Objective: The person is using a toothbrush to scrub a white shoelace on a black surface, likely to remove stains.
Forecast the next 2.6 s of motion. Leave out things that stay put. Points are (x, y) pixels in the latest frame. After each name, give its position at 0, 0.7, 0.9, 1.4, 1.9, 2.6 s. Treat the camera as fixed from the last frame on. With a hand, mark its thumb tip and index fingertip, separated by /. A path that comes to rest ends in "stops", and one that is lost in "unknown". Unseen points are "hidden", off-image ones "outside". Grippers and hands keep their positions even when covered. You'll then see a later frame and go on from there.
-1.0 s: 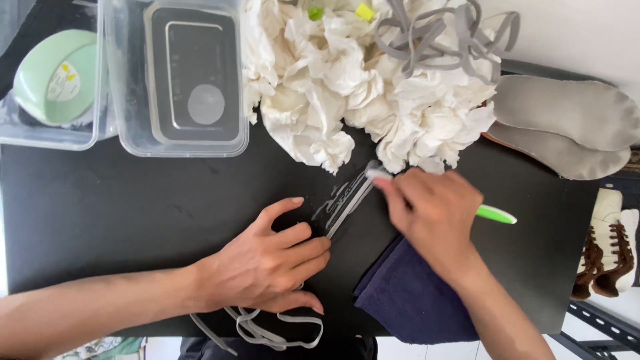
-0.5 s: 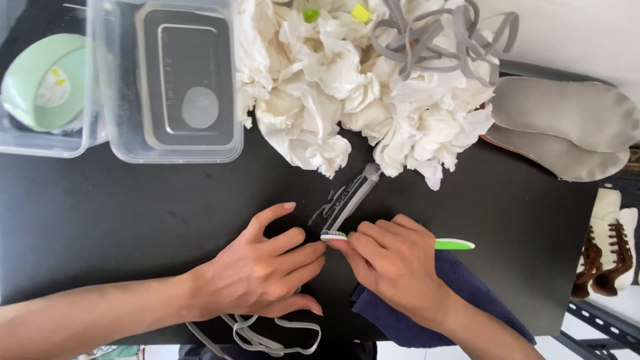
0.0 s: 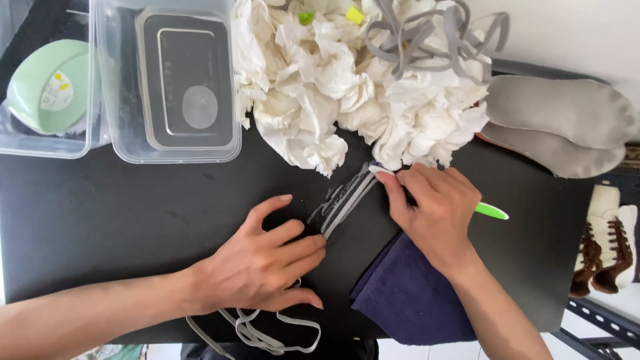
green and white toothbrush: (439, 193) (437, 198) (400, 237) (437, 200) (433, 200) (507, 235)
white shoelace: (278, 293) (277, 300) (276, 301) (275, 298) (273, 301) (247, 286)
left hand: (329, 307)/(318, 253) (328, 319)/(317, 257) (328, 310)/(316, 258) (329, 310)/(315, 256) (334, 297)/(304, 268) (275, 206)/(292, 197)
right hand: (382, 166)/(409, 198) (377, 170)/(405, 202) (329, 234)/(361, 250) (378, 172)/(408, 205) (364, 183)/(394, 201) (408, 218)/(446, 219)

